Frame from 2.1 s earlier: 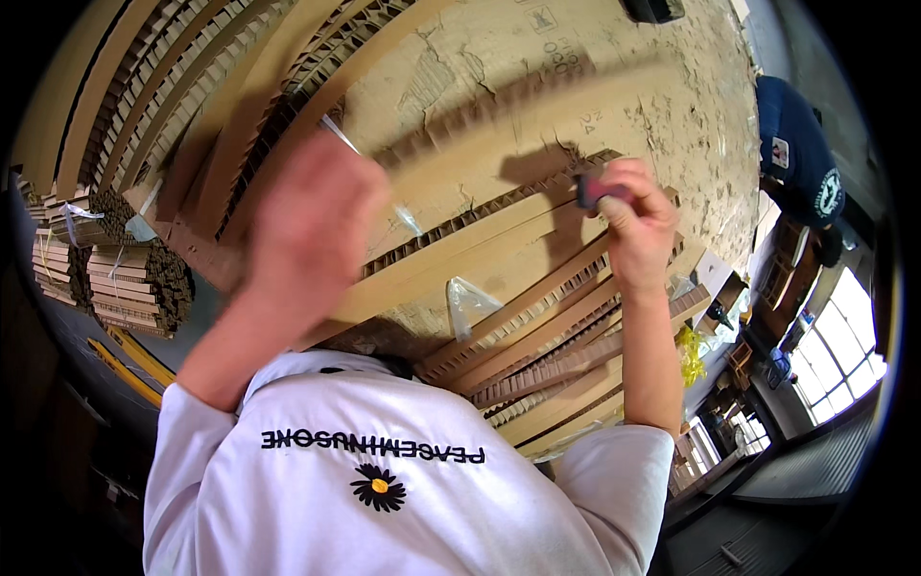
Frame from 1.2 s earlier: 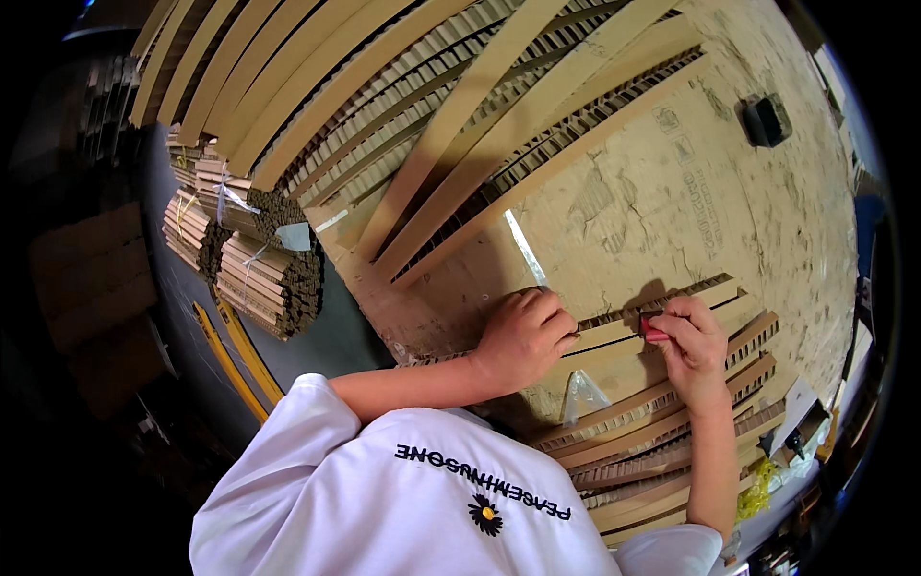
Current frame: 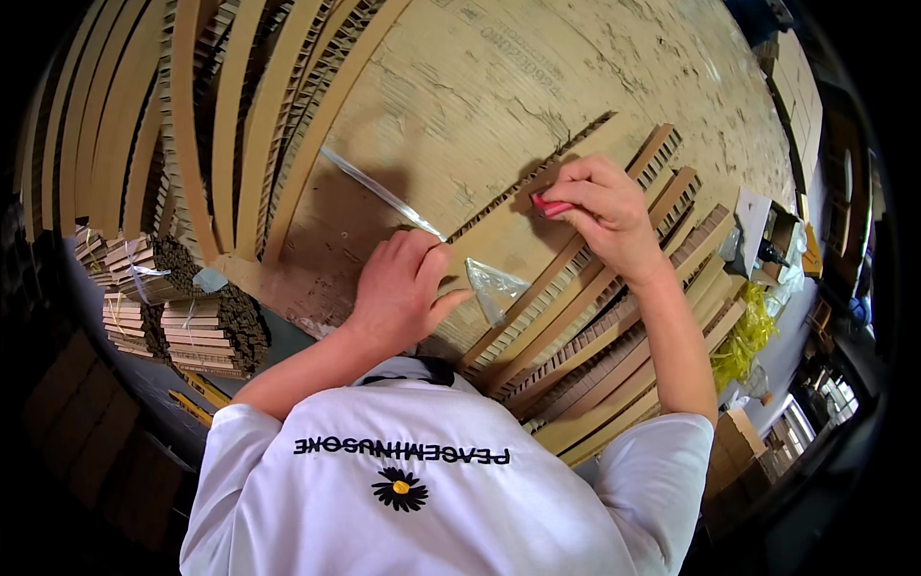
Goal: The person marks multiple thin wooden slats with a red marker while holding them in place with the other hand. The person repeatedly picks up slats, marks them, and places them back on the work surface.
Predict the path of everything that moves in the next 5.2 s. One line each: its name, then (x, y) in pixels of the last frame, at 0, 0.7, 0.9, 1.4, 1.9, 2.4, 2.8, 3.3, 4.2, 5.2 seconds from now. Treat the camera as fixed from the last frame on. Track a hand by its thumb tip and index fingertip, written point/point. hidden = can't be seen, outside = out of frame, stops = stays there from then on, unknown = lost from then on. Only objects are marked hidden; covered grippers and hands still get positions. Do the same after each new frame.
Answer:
red-handled stamp marker: (551, 204) (548, 199) (545, 200) (545, 200) (541, 197) (673, 328) (570, 424) (529, 336) (520, 319) (522, 318)
honeycomb cardboard slat: (439, 180) (398, 143) (398, 143) (398, 143) (398, 143) (438, 48) hidden hidden hidden hidden
honeycomb cardboard slat: (492, 235) (492, 237) (491, 238) (485, 242) (483, 241) (465, 93) (238, 36) hidden hidden hidden
honeycomb cardboard slat: (554, 276) (554, 276) (554, 276) (554, 276) (554, 276) (554, 276) (554, 276) (554, 276) (554, 276) (480, 218)
left hand: (453, 290)/(450, 256) (453, 277)/(456, 253) (454, 277)/(456, 254) (454, 281)/(448, 246) (439, 293)/(435, 261) (395, 188)/(381, 152) (225, 132)/(182, 83) (480, 291)/(487, 253) (264, 162)/(261, 112) (466, 279)/(460, 252)
right hand: (554, 214)/(554, 199) (554, 205)/(550, 189) (552, 206)/(549, 190) (550, 201)/(546, 186) (544, 201)/(544, 189) (682, 343)/(688, 328) (576, 431)/(584, 415) (541, 347)/(558, 318) (530, 329)/(536, 309) (531, 321)/(532, 305)

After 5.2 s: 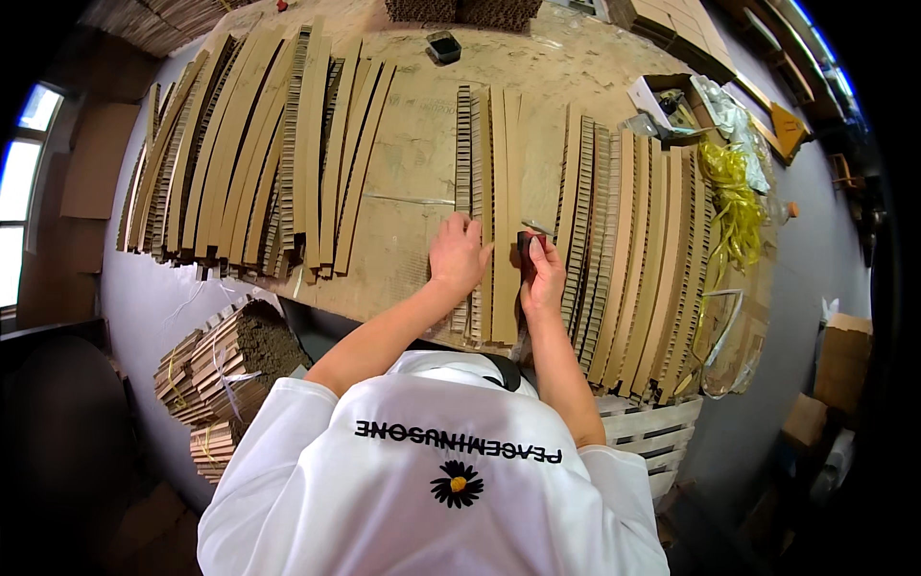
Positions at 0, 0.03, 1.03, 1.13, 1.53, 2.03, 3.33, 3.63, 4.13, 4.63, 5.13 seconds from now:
red-handled stamp marker: (527, 245) (526, 245) (528, 240) (526, 240) (500, 236) (531, 237) (523, 251) (498, 242) (584, 257) (574, 246) (562, 242)
honeycomb cardboard slat: (463, 194) (463, 197) (439, 198) (439, 196) (423, 205) (419, 208) (424, 208) (417, 218) stops
honeycomb cardboard slat: (478, 199) (478, 199) (478, 199) (471, 206) (446, 205) (444, 214) stops
honeycomb cardboard slat: hidden hidden hidden hidden (461, 202) (469, 214) (462, 217) stops
honeycomb cardboard slat: (499, 209) (499, 209) (499, 209) (499, 209) (476, 221) (488, 220) (488, 220) (473, 219) stops
honeycomb cardboard slat: (514, 209) (514, 209) (514, 209) (514, 209) (495, 214) (508, 218) (508, 218) (487, 217) stops
honeycomb cardboard slat: (567, 209) (567, 209) (567, 209) (567, 209) (567, 209) (567, 209) (567, 209) (567, 209) (567, 209) (520, 221) (512, 216)
honeycomb cardboard slat: (580, 216) (580, 216) (580, 216) (580, 216) (580, 216) (580, 216) (580, 216) (580, 216) (580, 216) (541, 226) (530, 222)
left hand: (482, 246)/(468, 229) (477, 244)/(463, 227) (456, 249)/(432, 237) (479, 264)/(456, 252) (452, 262)/(435, 246) (482, 271)/(474, 256) (426, 255)/(410, 242) (423, 244)/(407, 230) (527, 259)/(516, 237) (525, 273)/(511, 245) (517, 268)/(517, 250)
right hand: (532, 241)/(528, 234) (531, 241)/(527, 233) (534, 238)/(528, 231) (531, 237)/(526, 231) (509, 231)/(506, 225) (534, 232)/(531, 230) (528, 244)/(526, 242) (502, 236)/(500, 234) (589, 253)/(587, 252) (581, 244)/(577, 241) (567, 237)/(565, 237)

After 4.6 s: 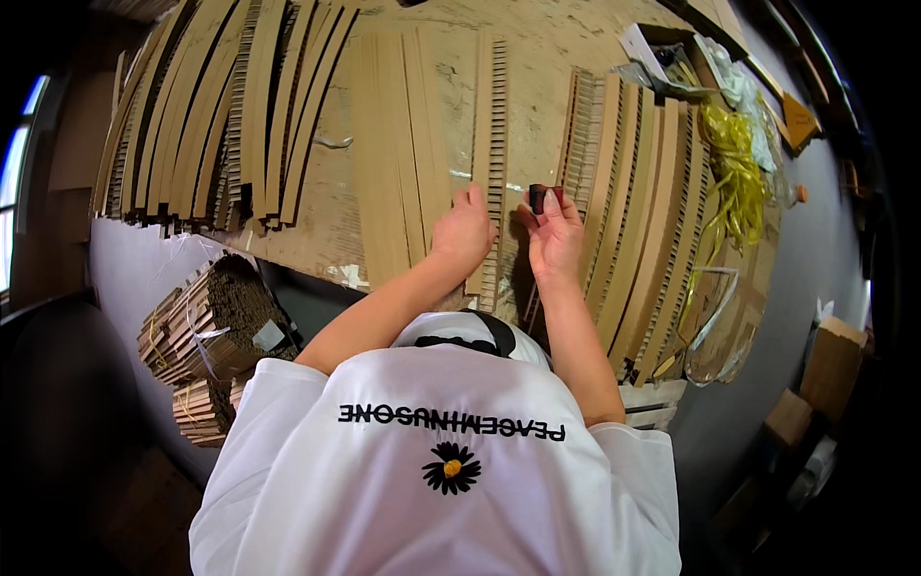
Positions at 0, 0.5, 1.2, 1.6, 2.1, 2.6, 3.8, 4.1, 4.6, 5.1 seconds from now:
red-handled stamp marker: (543, 197) (530, 192) (543, 162) (497, 161) (424, 202) (498, 52) outside outside (386, 79) (387, 93)
honeycomb cardboard slat: (368, 158) (368, 158) (368, 158) (372, 166) (366, 138) (364, 138) (380, 137) stops
honeycomb cardboard slat: (387, 158) (387, 158) (387, 158) (387, 158) (371, 146) (369, 141) (375, 134) stops
honeycomb cardboard slat: (404, 158) (404, 158) (404, 158) (404, 158) (384, 155) (384, 149) (387, 141) stops
honeycomb cardboard slat: (423, 158) (423, 158) (423, 158) (423, 158) (397, 163) (398, 158) (401, 149) stops
honeycomb cardboard slat: (440, 158) (440, 158) (440, 158) (440, 158) (406, 170) (408, 164) (413, 156) stops
honeycomb cardboard slat: (481, 166) (470, 161) (481, 153) (464, 161) (421, 178) (422, 164) stops
honeycomb cardboard slat: (497, 170) (484, 165) (509, 157) (477, 159) (428, 181) (436, 172) stops
left hand: (488, 226)/(473, 193) (478, 219)/(479, 199) (517, 234)/(521, 204) (383, 182)/(351, 168) (364, 147)/(343, 127) (390, 168)/(348, 150) (398, 185)/(355, 160) (397, 176)/(355, 155) (366, 154)/(345, 137) (369, 157)/(348, 137)
right hand: (550, 194)/(547, 192) (535, 186)/(534, 187) (549, 158)/(550, 157) (504, 154)/(503, 154) (431, 195)/(430, 194) (499, 50)/(493, 47) outside outside (389, 82)/(383, 72) (390, 94)/(385, 86)

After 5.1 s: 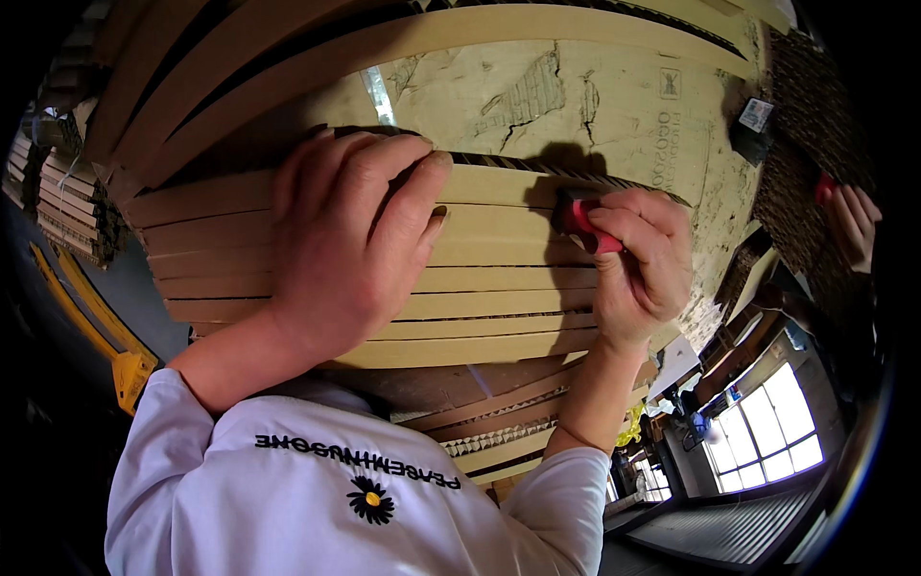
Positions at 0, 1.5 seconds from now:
left hand: (414, 221)/(438, 161) (404, 226)/(440, 184)
right hand: (581, 230)/(600, 214) (578, 214)/(586, 195)

